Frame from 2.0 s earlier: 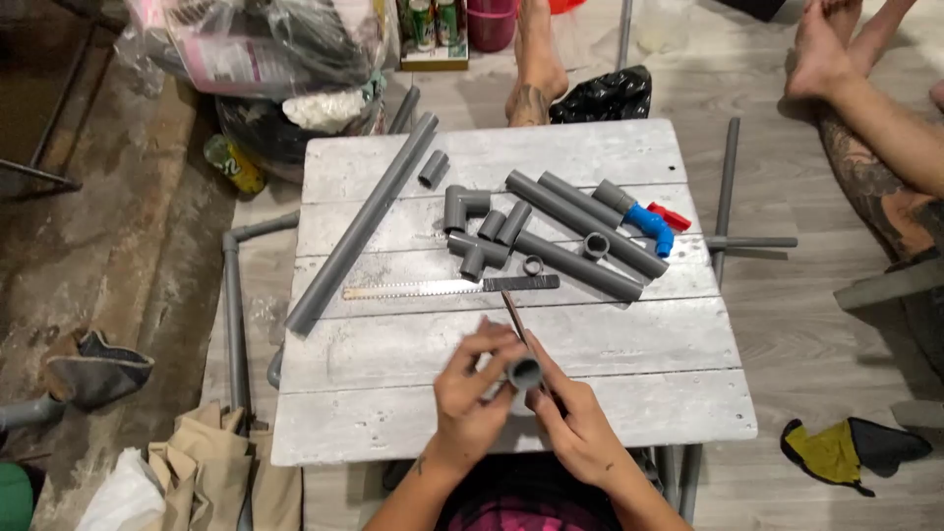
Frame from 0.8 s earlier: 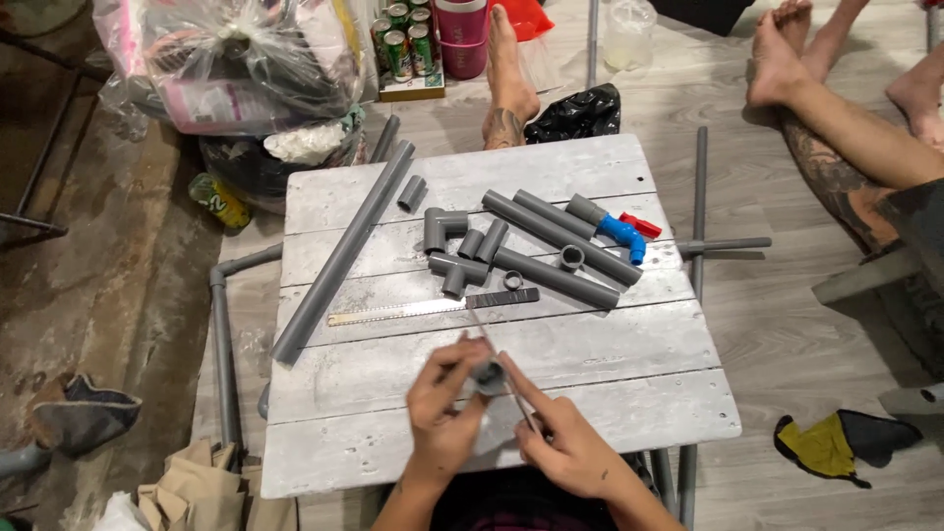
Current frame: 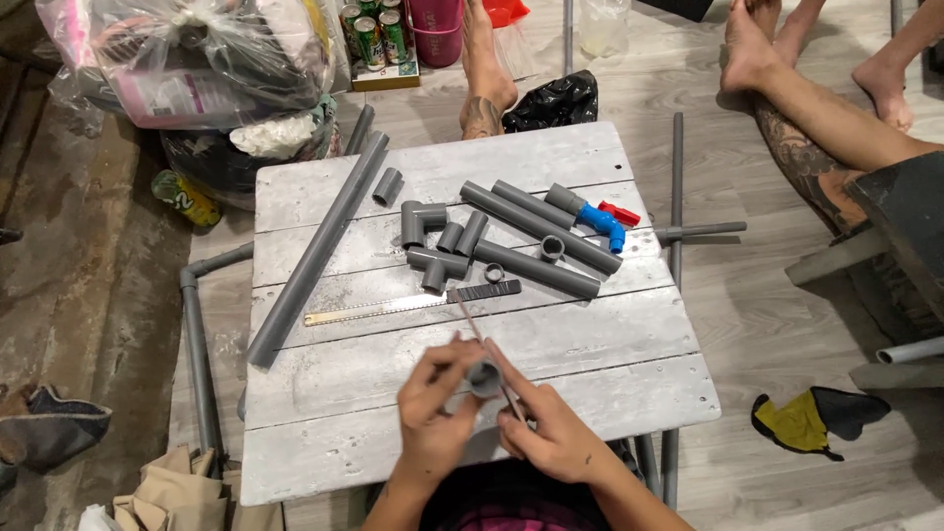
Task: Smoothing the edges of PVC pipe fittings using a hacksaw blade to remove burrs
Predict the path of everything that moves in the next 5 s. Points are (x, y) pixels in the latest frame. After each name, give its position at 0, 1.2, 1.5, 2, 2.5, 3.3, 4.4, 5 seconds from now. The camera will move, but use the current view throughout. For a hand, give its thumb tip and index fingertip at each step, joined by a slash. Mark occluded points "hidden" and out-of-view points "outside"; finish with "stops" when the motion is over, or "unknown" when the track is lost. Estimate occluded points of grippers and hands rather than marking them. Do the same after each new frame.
gray PVC fitting with side hole: (484, 381) (466, 361) (462, 359) (471, 369) (473, 370) (461, 365) (470, 371) (453, 367)
left hand: (494, 391)/(489, 352) (485, 377)/(468, 339) (483, 377)/(462, 337) (481, 385)/(474, 345) (487, 382)/(476, 342) (465, 381)/(459, 338) (468, 391)/(471, 343) (451, 386)/(452, 338)
right hand: (507, 426)/(484, 341) (503, 428)/(483, 342) (505, 427)/(482, 348) (500, 421)/(482, 339) (494, 426)/(481, 344) (485, 433)/(475, 348) (480, 439)/(480, 344) (483, 461)/(474, 359)

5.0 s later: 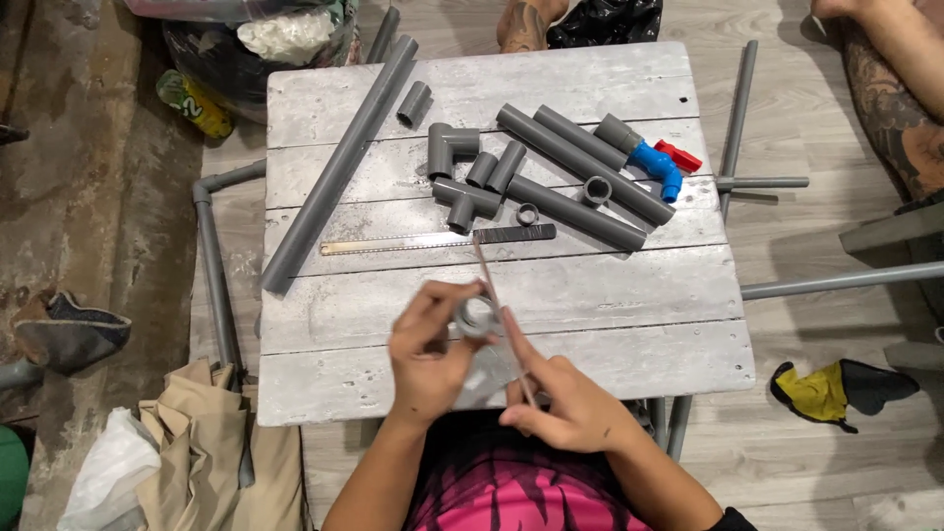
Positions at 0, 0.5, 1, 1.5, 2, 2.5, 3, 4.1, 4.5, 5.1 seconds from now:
gray PVC fitting with side hole: (478, 317) (500, 334) (510, 335) (477, 306) (478, 311) (505, 324) (498, 330) (510, 345) (486, 327) (506, 345)
flat metal file: (501, 316) (516, 310) (521, 300) (527, 301) (505, 320) (517, 297) (513, 306) (510, 288) (502, 306) (511, 287)
left hand: (474, 335)/(479, 287) (516, 355)/(506, 304) (521, 353)/(516, 305) (472, 322)/(470, 270) (491, 330)/(482, 288) (518, 343)/(516, 295) (512, 342)/(506, 302) (514, 356)/(520, 317) (497, 342)/(495, 305) (501, 355)/(511, 323)
right hand: (503, 416)/(501, 311) (517, 404)/(515, 303) (512, 400)/(525, 288) (554, 378)/(532, 303) (505, 392)/(505, 308) (518, 375)/(519, 295) (512, 390)/(511, 300) (523, 379)/(516, 284) (505, 393)/(507, 300) (533, 361)/(512, 291)

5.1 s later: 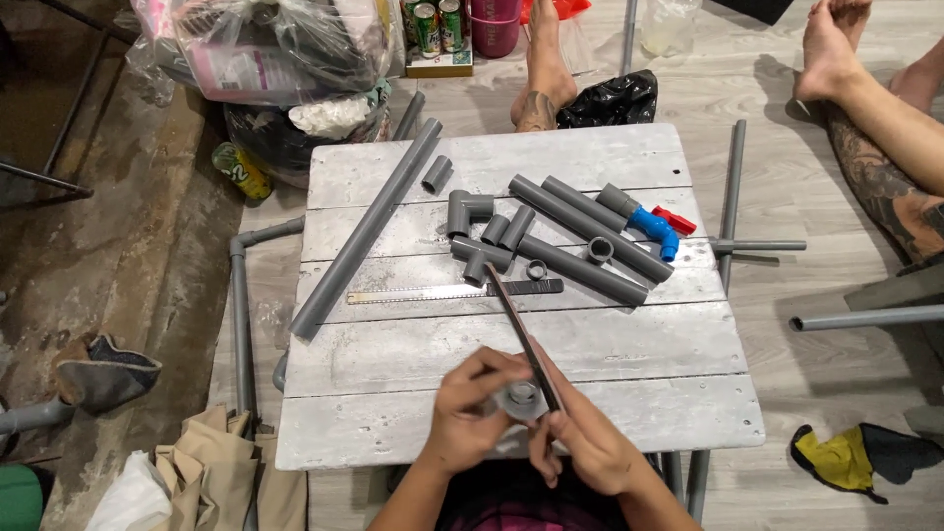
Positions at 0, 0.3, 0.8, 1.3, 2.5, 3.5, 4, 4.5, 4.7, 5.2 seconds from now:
gray PVC fitting with side hole: (522, 398) (495, 375) (486, 357) (516, 388) (526, 394) (490, 361) (511, 382) (518, 389) (503, 377) (508, 364)
flat metal file: (527, 342) (536, 343) (503, 352) (519, 334) (528, 337) (509, 353) (524, 344) (521, 336) stops
left hand: (517, 410)/(527, 376) (490, 399)/(496, 355) (502, 382)/(485, 338) (526, 403)/(523, 361) (533, 406)/(533, 367) (506, 380)/(495, 333) (517, 397)/(518, 357) (526, 405)/(524, 366) (513, 394)/(509, 354) (521, 387)/(512, 344)
right hand: (548, 413)/(527, 347) (572, 407)/(551, 344) (527, 430)/(510, 353) (529, 414)/(523, 338) (533, 422)/(531, 335) (515, 438)/(511, 356) (525, 428)/(529, 344) (531, 426)/(526, 341) (517, 435)/(522, 354) (553, 385)/(531, 347)

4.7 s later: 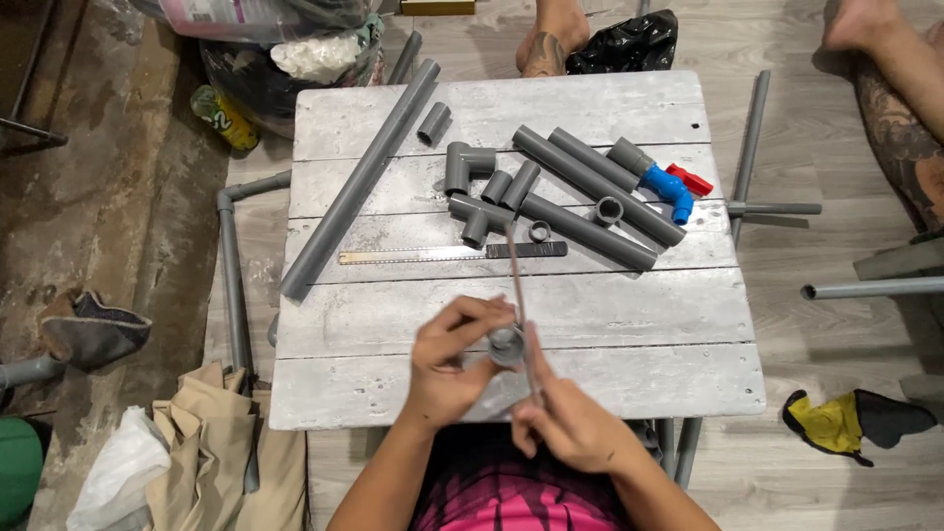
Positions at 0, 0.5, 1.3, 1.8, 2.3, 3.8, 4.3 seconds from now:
gray PVC fitting with side hole: (506, 345) (511, 331) (474, 316) (478, 315) (481, 321) (516, 334) (512, 329)
flat metal file: (522, 310) (523, 304) (567, 287) (571, 288) (572, 289) (541, 303) (542, 306)
left hand: (515, 362)/(513, 322) (525, 356)/(516, 310) (446, 289)/(453, 257) (467, 293)/(455, 252) (498, 322)/(455, 252) (517, 343)/(533, 287) (512, 338)/(520, 279)
right hand: (518, 403)/(526, 321) (557, 353)/(536, 313) (613, 332)/(589, 298) (606, 331)/(590, 296) (600, 330)/(587, 295) (543, 344)/(540, 346) (536, 344)/(530, 344)

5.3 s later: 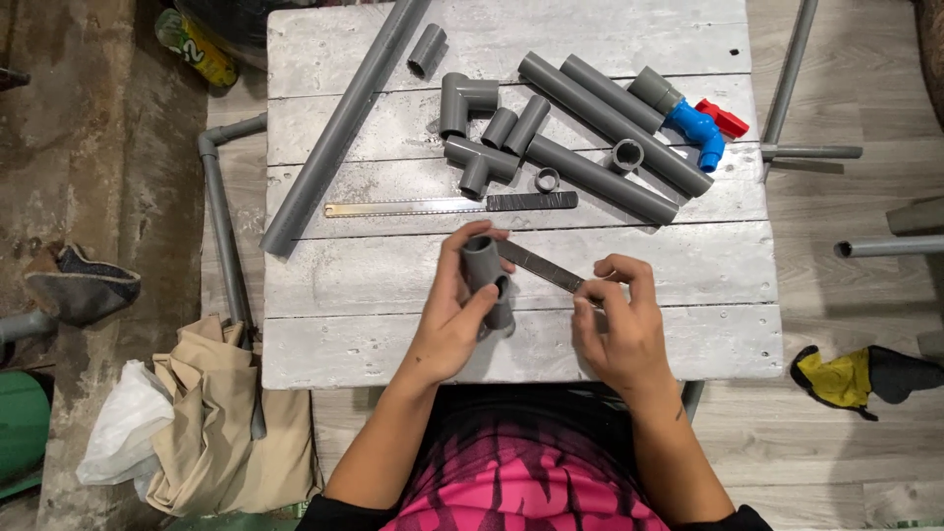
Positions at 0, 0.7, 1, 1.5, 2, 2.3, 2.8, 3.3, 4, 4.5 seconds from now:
gray PVC fitting with side hole: (488, 282) (500, 265) (498, 268) (491, 266) (501, 265) (499, 261) stops
flat metal file: (558, 276) (587, 251) (565, 264) (551, 266) (531, 272) (542, 291) (517, 270) (540, 286) (546, 301) (525, 298)
left hand: (492, 284)/(491, 222) (503, 282)/(477, 266) (500, 281)/(491, 263) (498, 287)/(484, 248) (500, 283)/(483, 249) (498, 278)/(480, 248) (498, 281)/(480, 253) (496, 287)/(480, 256) (492, 284)/(476, 252) (492, 282)/(474, 250)
right hand: (579, 297)/(580, 294) (615, 277)/(599, 253) (592, 294)/(578, 274) (586, 289)/(567, 263) (553, 299)/(533, 269) (563, 319)/(545, 290) (536, 302)/(514, 268) (562, 326)/(547, 286) (570, 350)/(548, 293) (551, 348)/(530, 291)

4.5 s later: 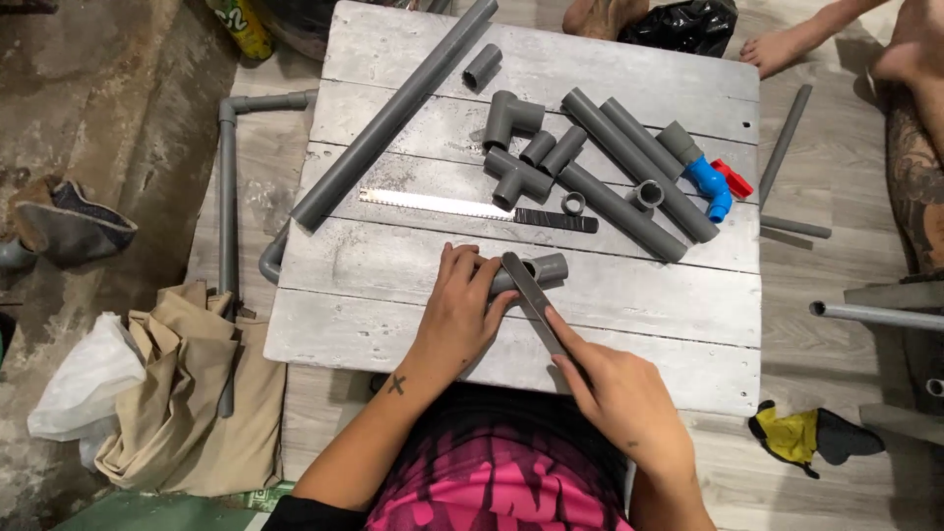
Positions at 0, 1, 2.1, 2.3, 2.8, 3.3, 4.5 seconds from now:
flat metal file: (544, 314) (553, 312) (553, 318) (568, 312) (536, 297) (531, 309) (545, 322)
right hand: (562, 364)/(550, 308) (572, 371)/(562, 321) (573, 379)/(569, 327) (593, 370)/(593, 322) (550, 357)/(542, 316) (544, 372)/(540, 321) (568, 383)/(557, 332)

